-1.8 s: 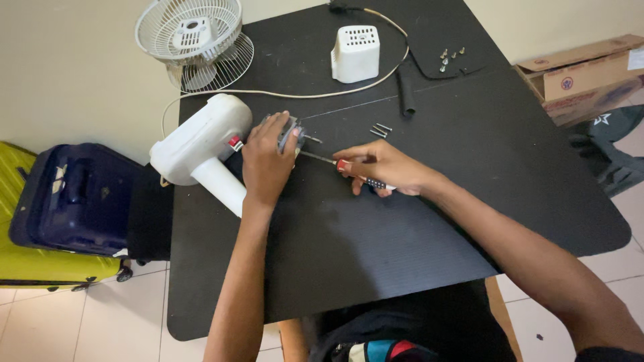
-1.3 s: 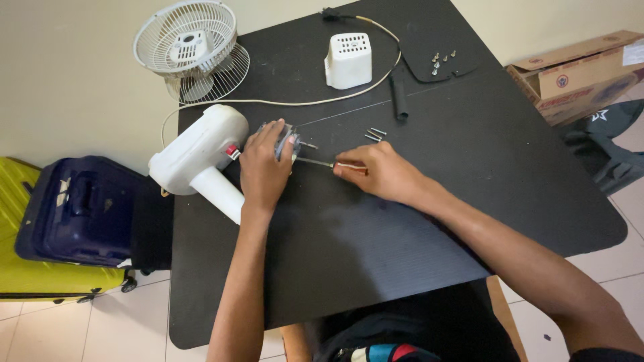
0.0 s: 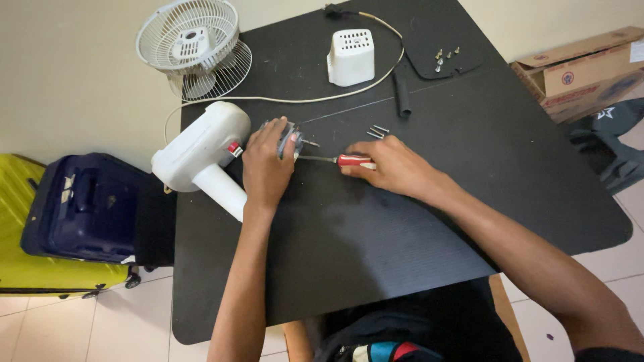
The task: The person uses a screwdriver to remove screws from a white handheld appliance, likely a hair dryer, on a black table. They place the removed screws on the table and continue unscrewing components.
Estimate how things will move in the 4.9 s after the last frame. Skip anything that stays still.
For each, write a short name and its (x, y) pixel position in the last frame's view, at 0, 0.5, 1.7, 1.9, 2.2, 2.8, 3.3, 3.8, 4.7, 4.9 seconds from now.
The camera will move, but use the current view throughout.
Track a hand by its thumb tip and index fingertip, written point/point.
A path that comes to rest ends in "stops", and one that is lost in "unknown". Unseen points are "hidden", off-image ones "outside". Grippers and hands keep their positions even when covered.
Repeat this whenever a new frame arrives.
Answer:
right hand: (342, 170)/(347, 151) (346, 171)/(353, 165) (345, 173)/(341, 158) (349, 168)/(342, 148) (340, 168)/(345, 160) (344, 166)/(343, 141) (356, 133)/(346, 160) (342, 170)/(336, 172) (358, 143)/(338, 158) (346, 158)/(332, 161)

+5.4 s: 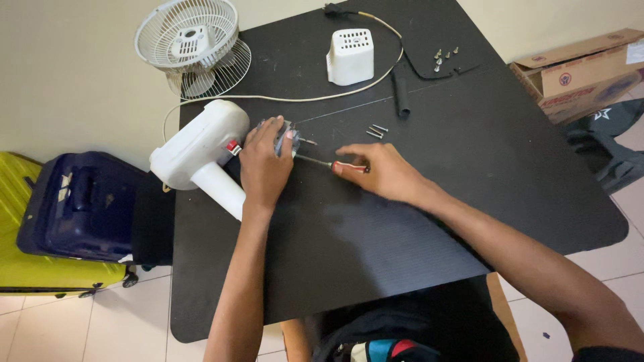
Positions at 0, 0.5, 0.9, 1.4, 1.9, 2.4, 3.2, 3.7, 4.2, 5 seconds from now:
right hand: (338, 170)/(337, 154) (337, 172)/(332, 164) (346, 169)/(339, 154) (350, 159)/(350, 157) (344, 170)/(348, 143) (347, 163)/(344, 165) (352, 176)/(335, 154) (342, 162)/(348, 163) (344, 167)/(345, 145) (356, 156)/(345, 125)

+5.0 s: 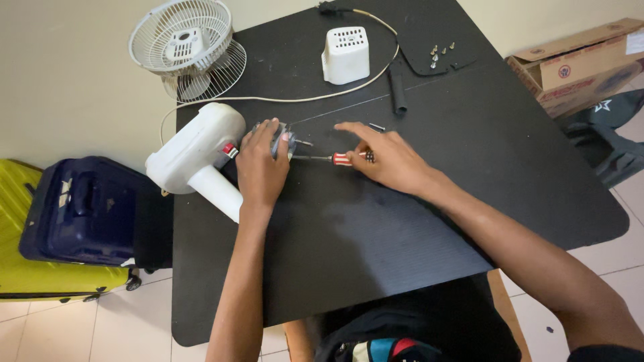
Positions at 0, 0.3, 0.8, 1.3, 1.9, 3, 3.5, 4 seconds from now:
right hand: (353, 156)/(341, 125) (353, 137)/(341, 148) (345, 160)/(338, 163) (341, 161)/(346, 144) (344, 161)/(349, 132) (344, 167)/(346, 150) (347, 173)/(343, 153) (345, 167)/(352, 152)

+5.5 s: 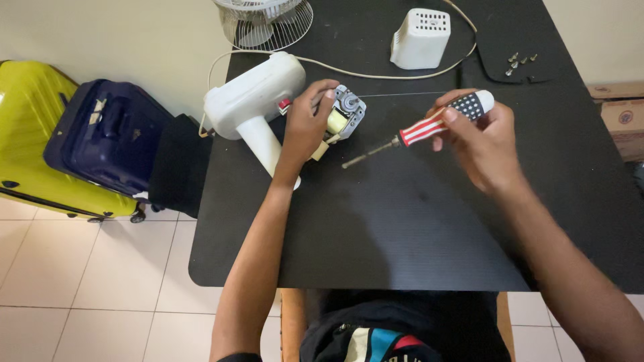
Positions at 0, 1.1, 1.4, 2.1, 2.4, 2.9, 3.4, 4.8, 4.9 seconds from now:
screwdriver with stars-and-stripes handle: (421, 131) (413, 138) (410, 138) (410, 144) (410, 142) (382, 130) (380, 128) (382, 134) (385, 135)
right hand: (446, 110)/(437, 104) (413, 151)/(431, 128) (408, 153)/(424, 130) (409, 160)/(428, 137) (403, 158)/(420, 134) (374, 156)/(395, 123) (373, 150)/(397, 107) (399, 143)/(383, 119) (375, 158)/(383, 110)

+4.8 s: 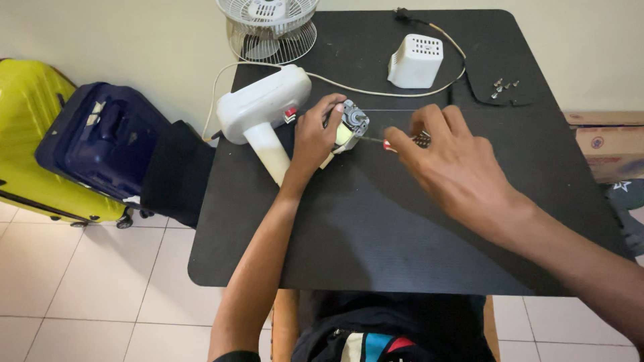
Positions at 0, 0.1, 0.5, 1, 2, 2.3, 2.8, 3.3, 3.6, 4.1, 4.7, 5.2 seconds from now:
screwdriver with stars-and-stripes handle: (390, 145) (392, 145) (403, 140) (391, 147) (393, 144) (397, 143) (396, 146) (399, 146) (397, 146) (403, 144) (405, 180) (398, 188)
right hand: (405, 154)/(392, 131) (383, 166)/(393, 123) (416, 163)/(382, 135) (404, 158)/(384, 113) (396, 168)/(391, 145) (399, 160)/(432, 153) (394, 165)/(428, 155) (400, 168)/(421, 146) (424, 163)/(402, 139) (419, 157)/(418, 132) (418, 195)/(410, 176) (372, 152)/(379, 142)

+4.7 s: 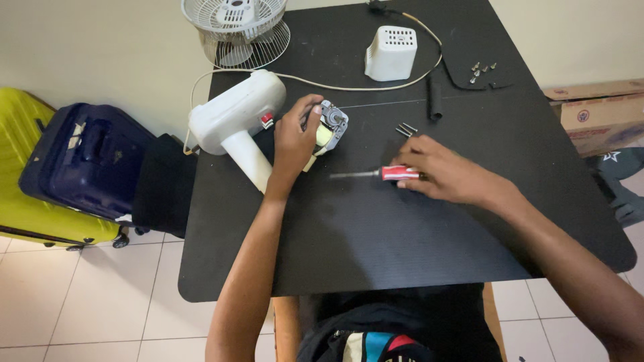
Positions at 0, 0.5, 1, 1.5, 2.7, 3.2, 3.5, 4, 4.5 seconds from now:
grey metal fan motor: (329, 125) (332, 126) (333, 125) (335, 125) (344, 126) (348, 120) stops
left hand: (318, 107)/(319, 98) (322, 110)/(324, 99) (326, 111)/(326, 101) (327, 112)/(326, 102) (346, 129)/(349, 112) (360, 130)/(352, 138) (345, 128)/(354, 114) (366, 141)/(366, 143) (362, 141)/(365, 142)
right hand: (402, 188)/(393, 169) (351, 149)/(359, 138) (342, 143)/(349, 144) (339, 143)/(349, 140) (390, 128)/(386, 128) (383, 141)/(378, 136) (383, 140)/(379, 137) (382, 141)/(376, 140) (379, 141)/(373, 151)

